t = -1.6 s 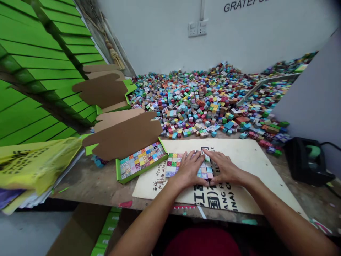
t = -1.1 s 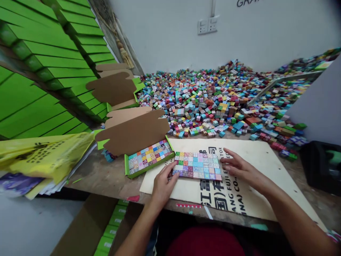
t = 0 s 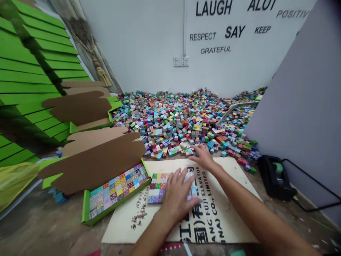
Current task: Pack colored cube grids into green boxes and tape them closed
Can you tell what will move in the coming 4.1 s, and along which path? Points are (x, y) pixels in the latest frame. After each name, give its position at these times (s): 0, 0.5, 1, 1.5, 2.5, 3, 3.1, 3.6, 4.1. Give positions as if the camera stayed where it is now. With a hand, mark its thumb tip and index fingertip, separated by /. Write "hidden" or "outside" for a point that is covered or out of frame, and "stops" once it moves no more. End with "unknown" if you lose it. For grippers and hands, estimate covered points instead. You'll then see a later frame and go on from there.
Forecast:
grid of colored cubes: (172, 188) (171, 189) (173, 187) (178, 188) (175, 188) (173, 190) (178, 187) (213, 204) (230, 211)
green Module World box: (115, 185) (115, 185) (115, 185) (115, 185) (115, 185) (119, 186) (119, 186) (146, 182) (167, 172)
small bunch of colored cubes: hidden (189, 154) (200, 163) (205, 188) hidden hidden hidden hidden hidden
left hand: (200, 201)/(195, 178) (202, 205)/(195, 178) (204, 203)/(196, 179) (205, 204)/(197, 178) (204, 205)/(204, 190) (134, 198)/(135, 189) (134, 202)/(135, 191) (160, 199)/(163, 197) (209, 235)/(211, 198)
right hand: (191, 157)/(191, 147) (187, 157)/(187, 152) (201, 171)/(197, 163) (208, 195)/(198, 179) (201, 178)/(195, 167) (174, 199)/(169, 181) (160, 211)/(155, 189) (189, 221)/(180, 203) (253, 210)/(239, 183)

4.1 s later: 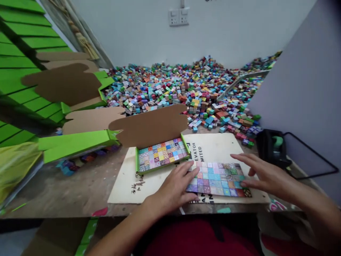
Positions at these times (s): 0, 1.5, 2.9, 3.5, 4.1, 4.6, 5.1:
grid of colored cubes: (217, 178) (155, 155) (154, 154) (153, 153) (154, 153) (176, 160) (176, 160)
green Module World box: (161, 151) (161, 151) (161, 151) (161, 151) (158, 146) (159, 148) (167, 153)
left hand: (196, 198)/(200, 169) (146, 175)/(149, 147) (147, 171)/(141, 154) (147, 170)/(141, 154) (142, 173)/(147, 161) (130, 159)/(123, 149) (138, 145)/(138, 146)
right hand: (240, 177)/(230, 155) (181, 158)/(168, 142) (182, 151)/(180, 142) (184, 154)/(186, 156) (179, 152)/(187, 150) (181, 142)/(185, 137) (194, 135)/(193, 131)

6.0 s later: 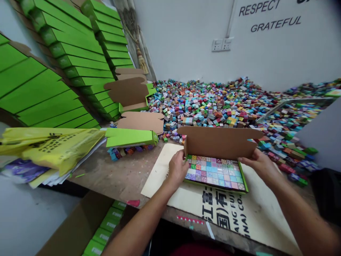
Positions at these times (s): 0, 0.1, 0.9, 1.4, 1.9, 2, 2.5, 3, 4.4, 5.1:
green Module World box: (215, 164) (215, 166) (213, 162) (215, 163) (216, 165) (216, 166) (216, 169) (215, 178) (220, 157) (222, 161)
left hand: (185, 163)/(187, 157) (184, 163)/(187, 158) (186, 161)/(187, 156) (185, 164)/(187, 154) (186, 165)/(188, 151) (186, 165)/(188, 152) (187, 168)/(190, 155) (183, 179)/(189, 163) (189, 140)/(191, 137) (190, 154)/(194, 148)
right hand: (238, 158)/(241, 148) (240, 162)/(243, 153) (240, 164)/(240, 156) (242, 169)/(241, 153) (242, 168)/(242, 153) (243, 169)/(242, 157) (247, 176)/(239, 158) (246, 191)/(238, 172) (270, 153)/(263, 150) (261, 167)/(256, 160)

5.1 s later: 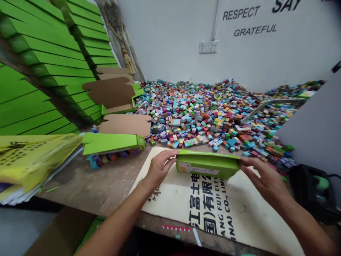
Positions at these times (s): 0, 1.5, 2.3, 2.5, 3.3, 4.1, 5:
green Module World box: (208, 164) (205, 158) (202, 157) stops
left hand: (175, 159)/(180, 152) (205, 164)/(212, 152) (300, 208)/(310, 204) (301, 208)/(310, 206) (291, 203)/(301, 203) (315, 217)/(325, 205) (337, 206)/(328, 196)
right hand: (244, 169)/(240, 161) outside (334, 190)/(327, 184) (333, 187)/(329, 185) (321, 187)/(317, 187) (335, 188)/(331, 191) outside

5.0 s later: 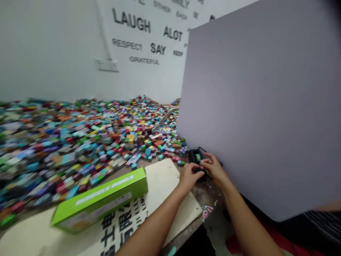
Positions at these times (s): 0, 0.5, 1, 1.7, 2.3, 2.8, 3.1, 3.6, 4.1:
piece of clear tape: hidden hidden hidden (202, 170) (200, 175) (200, 179) (199, 179) (200, 182) (158, 196)
left hand: (200, 173)/(197, 168) (205, 165)/(199, 166) (200, 166)/(200, 168) (203, 171)/(202, 176) (196, 179)/(195, 175) (195, 178)/(194, 175) (196, 178)/(194, 175) (196, 179)/(195, 174) (145, 201)/(148, 193)
right hand: (200, 163)/(203, 155) (207, 164)/(206, 154) (202, 176)/(202, 171) (202, 168)/(200, 174) (202, 174)/(201, 177) (201, 181)/(199, 184) (199, 182)/(198, 186) (200, 185)/(200, 189) (173, 197)/(171, 194)

